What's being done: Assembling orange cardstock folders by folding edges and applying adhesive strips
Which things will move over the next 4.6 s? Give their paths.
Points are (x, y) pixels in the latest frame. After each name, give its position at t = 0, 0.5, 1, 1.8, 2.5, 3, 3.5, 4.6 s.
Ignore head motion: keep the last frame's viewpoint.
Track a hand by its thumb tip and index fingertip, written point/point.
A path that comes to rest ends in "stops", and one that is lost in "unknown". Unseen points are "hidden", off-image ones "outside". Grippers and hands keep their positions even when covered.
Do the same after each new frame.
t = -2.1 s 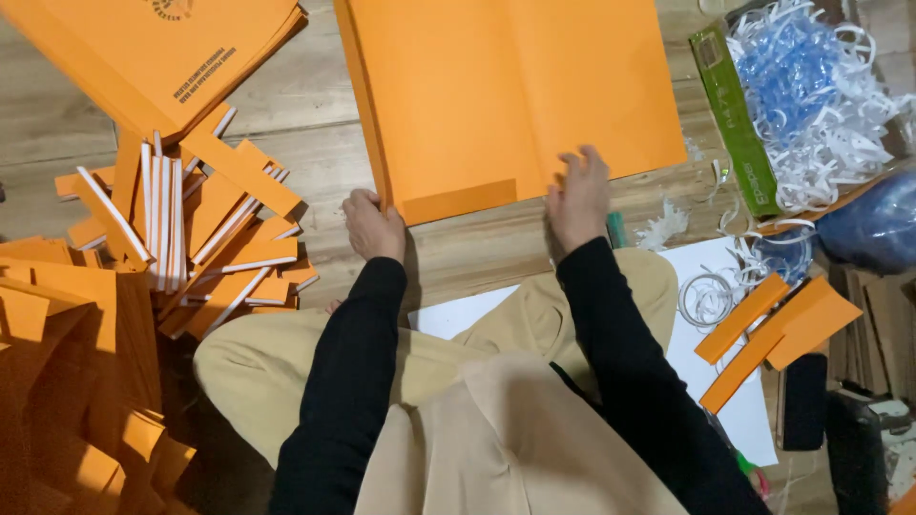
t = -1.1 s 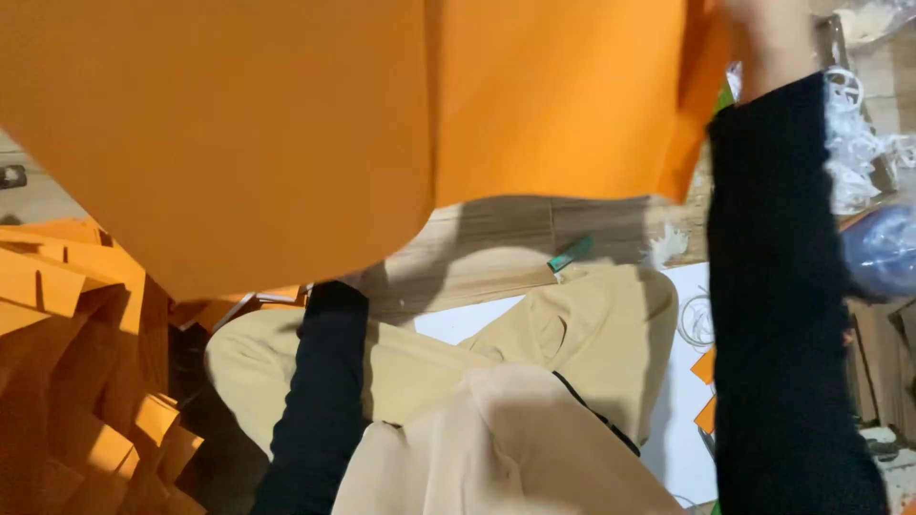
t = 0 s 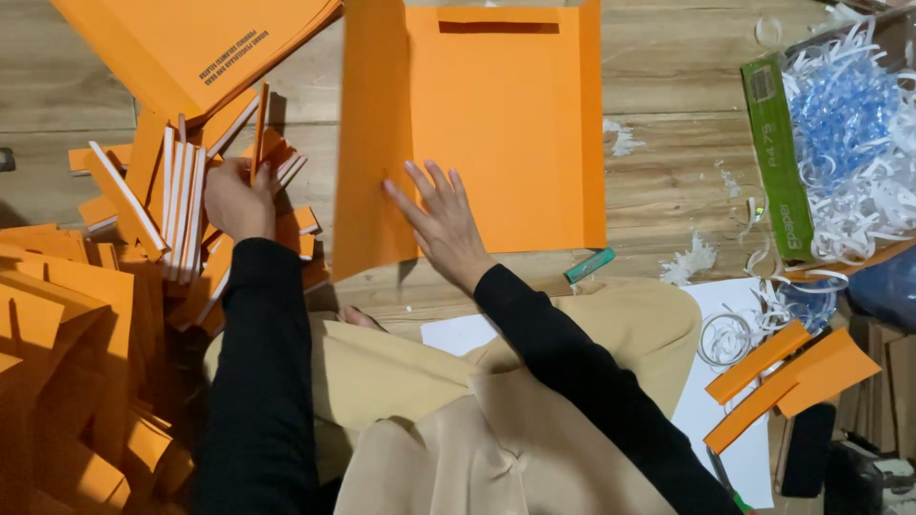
orange cardstock folder: (465, 129) (388, 127) (399, 130) stops
orange adhesive cardstock strip: (261, 132) (109, 159) (487, 244) (498, 235) (509, 239) stops
white tape backing strip: hidden (113, 139) (501, 246) (519, 238) (512, 241) (532, 231) (535, 250) (527, 245)
left hand: (266, 177)/(250, 173) (139, 156)/(141, 136) (489, 277)/(466, 278) (453, 263)/(453, 261) (455, 267)/(457, 259) (455, 269)/(448, 269) (459, 260)/(457, 259) (456, 258)/(454, 260)
right hand: (407, 220)/(388, 188) (422, 246)/(413, 207) (493, 250)/(490, 241) (463, 279)/(464, 274) (469, 278)/(470, 270) (490, 285)/(492, 276) (470, 275)/(475, 272) (469, 278)/(468, 271)

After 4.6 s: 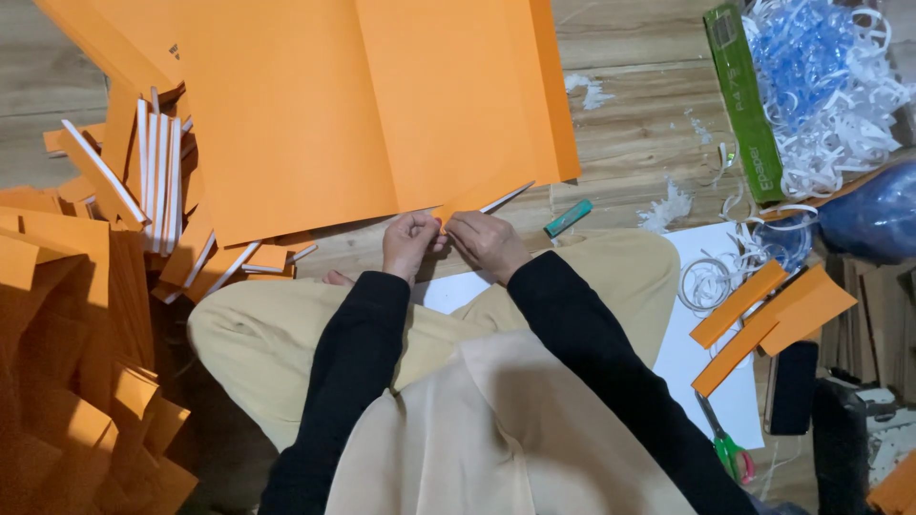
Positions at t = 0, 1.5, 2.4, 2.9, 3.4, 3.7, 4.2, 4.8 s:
orange adhesive cardstock strip: (484, 200) (483, 194) (502, 193) (484, 133) (490, 176) (497, 178) stops
white tape backing strip: (504, 199) (494, 199) (492, 230) (492, 244) (479, 245) stops
left hand: (437, 222)/(435, 224) (435, 220)/(433, 220) (490, 190)/(490, 184) (482, 142)/(475, 140) (493, 188)/(481, 184) (500, 188)/(487, 187) stops
right hand: (449, 234)/(448, 228) (513, 194)/(514, 193) (497, 200)/(498, 187) (522, 235)/(518, 236) (558, 164)/(556, 158) (573, 163)/(567, 158) (557, 171)/(555, 167) (534, 180)/(538, 173)

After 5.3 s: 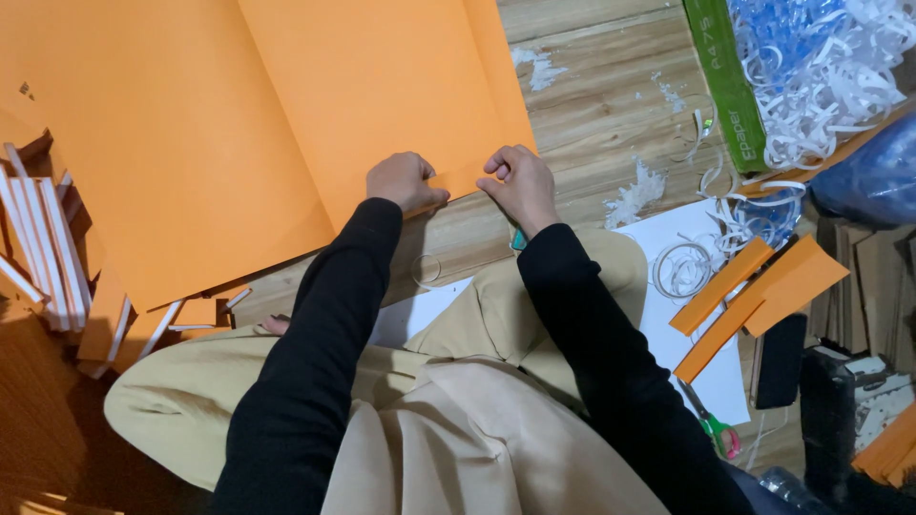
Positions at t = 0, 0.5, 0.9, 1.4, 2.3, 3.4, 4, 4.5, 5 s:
orange adhesive cardstock strip: (447, 183) (447, 183) (450, 181) (433, 181) (416, 204) (403, 207) (413, 198) stops
teal lighter: (518, 237) (518, 237) (518, 237) (518, 237) (518, 237) (518, 237) (507, 228) (434, 217) (420, 212)
left hand: (448, 197)/(432, 203) (444, 196)/(431, 199) (444, 196)/(431, 193) (427, 197)/(414, 189) (384, 222)/(371, 203) (369, 224)/(344, 217) (374, 220)/(369, 204) (375, 221)/(368, 205) (366, 188)/(367, 197)
right hand: (482, 185)/(491, 173) (481, 186)/(491, 173) (483, 186)/(490, 172) (449, 195)/(457, 157) (441, 202)/(453, 162) (430, 235)/(427, 193) (511, 224)/(529, 197) (442, 215)/(441, 205) (423, 218)/(424, 208)

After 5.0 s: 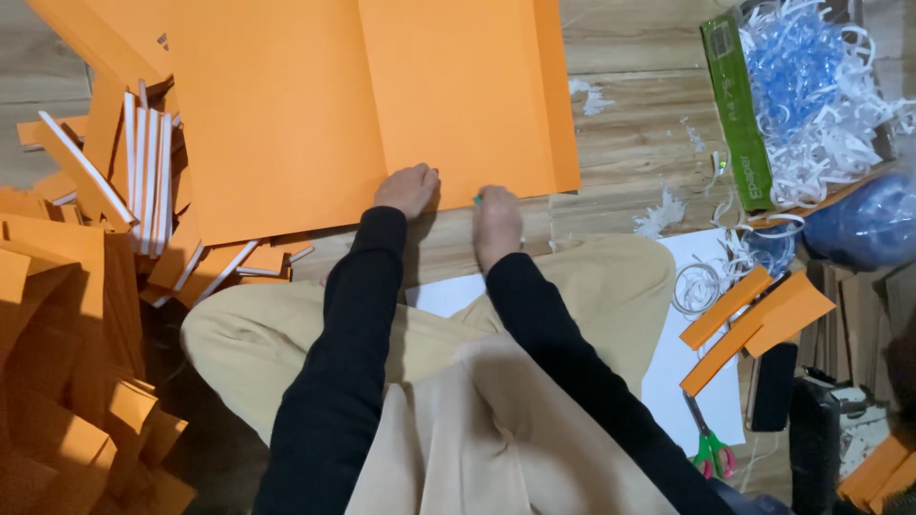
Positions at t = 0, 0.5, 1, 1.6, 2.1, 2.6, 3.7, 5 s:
orange cardstock folder: (372, 103) (372, 102) (379, 94) (464, 86) (464, 67) (457, 58) (449, 43) (450, 78)
orange adhesive cardstock strip: (469, 190) (469, 190) (481, 193) (491, 184) (490, 177) (490, 169) hidden hidden
teal lighter: (479, 199) (506, 197) (615, 227) stops
left hand: (435, 170)/(429, 182) (438, 166)/(426, 182) (341, 210)/(309, 239) (457, 188)/(480, 153) (533, 136)/(515, 88) (459, 83)/(461, 45) (520, 62)/(519, 32) (383, 173)/(378, 154)
right hand: (476, 208)/(480, 197) (502, 210)/(508, 200) (540, 190)/(585, 156) (549, 196)/(528, 160) (536, 153)/(533, 146) (548, 158)/(533, 121) (523, 84)/(520, 36) (509, 170)/(539, 137)

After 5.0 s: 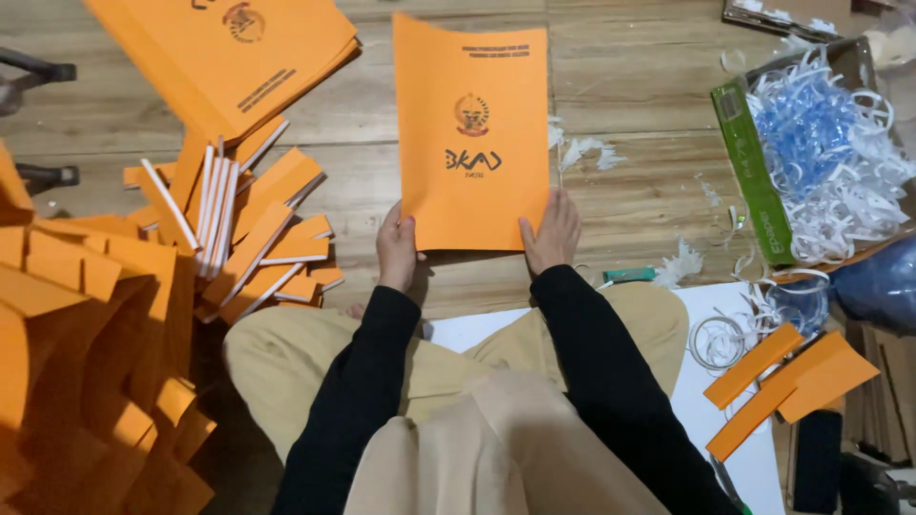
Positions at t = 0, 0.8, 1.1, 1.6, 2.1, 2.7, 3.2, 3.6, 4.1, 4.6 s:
orange cardstock folder: (472, 136) (468, 169) (464, 166) (464, 163) (462, 167) (464, 160) (461, 161) (426, 169) (408, 154) (399, 156)
orange adhesive cardstock strip: hidden hidden hidden hidden hidden hidden hidden (440, 266) (414, 232) (411, 228)
left hand: (408, 215)/(406, 198) (407, 248)/(403, 248) (417, 253)/(388, 230) (415, 242)/(395, 211) (409, 251)/(390, 190) (488, 277)/(484, 220) (461, 241)/(458, 248) (330, 229)/(335, 226) (455, 245)/(467, 227) (466, 269)/(463, 269)
right hand: (524, 217)/(553, 188) (549, 230)/(546, 234) (535, 233)/(534, 240) (528, 241)/(544, 241) (523, 244)/(526, 204) (522, 246)/(534, 183) (538, 229)/(541, 203) (493, 282)/(491, 245) (481, 264)/(497, 251) (475, 266)/(484, 253)

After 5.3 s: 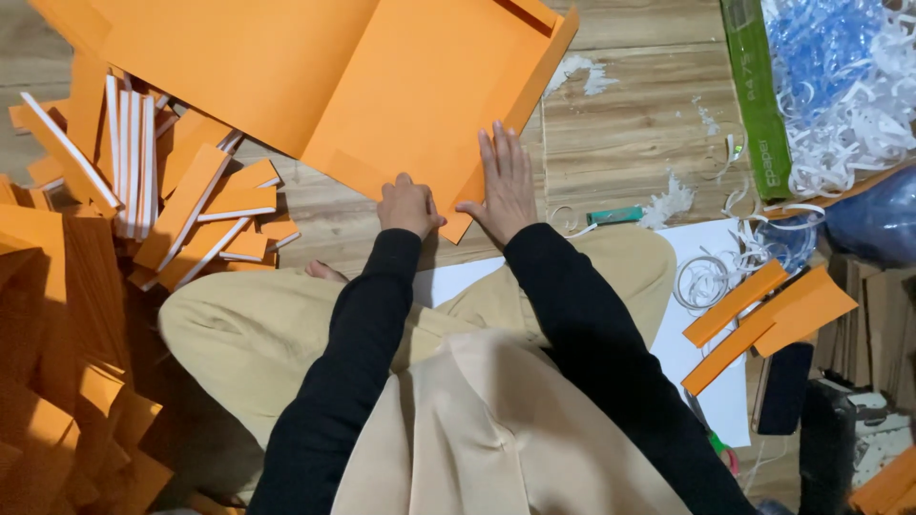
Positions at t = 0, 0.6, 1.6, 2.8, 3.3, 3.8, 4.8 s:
orange cardstock folder: (351, 86) (351, 85) (354, 79) (353, 83) (351, 86) (355, 74) (356, 55)
left hand: (441, 219)/(428, 216) (455, 210)/(428, 208) (459, 202)/(446, 207) (458, 202)/(444, 203) (456, 202)/(442, 201) (458, 204)/(445, 204) (458, 207)/(447, 210)
right hand: (449, 209)/(474, 136) (457, 173)/(476, 124) unknown

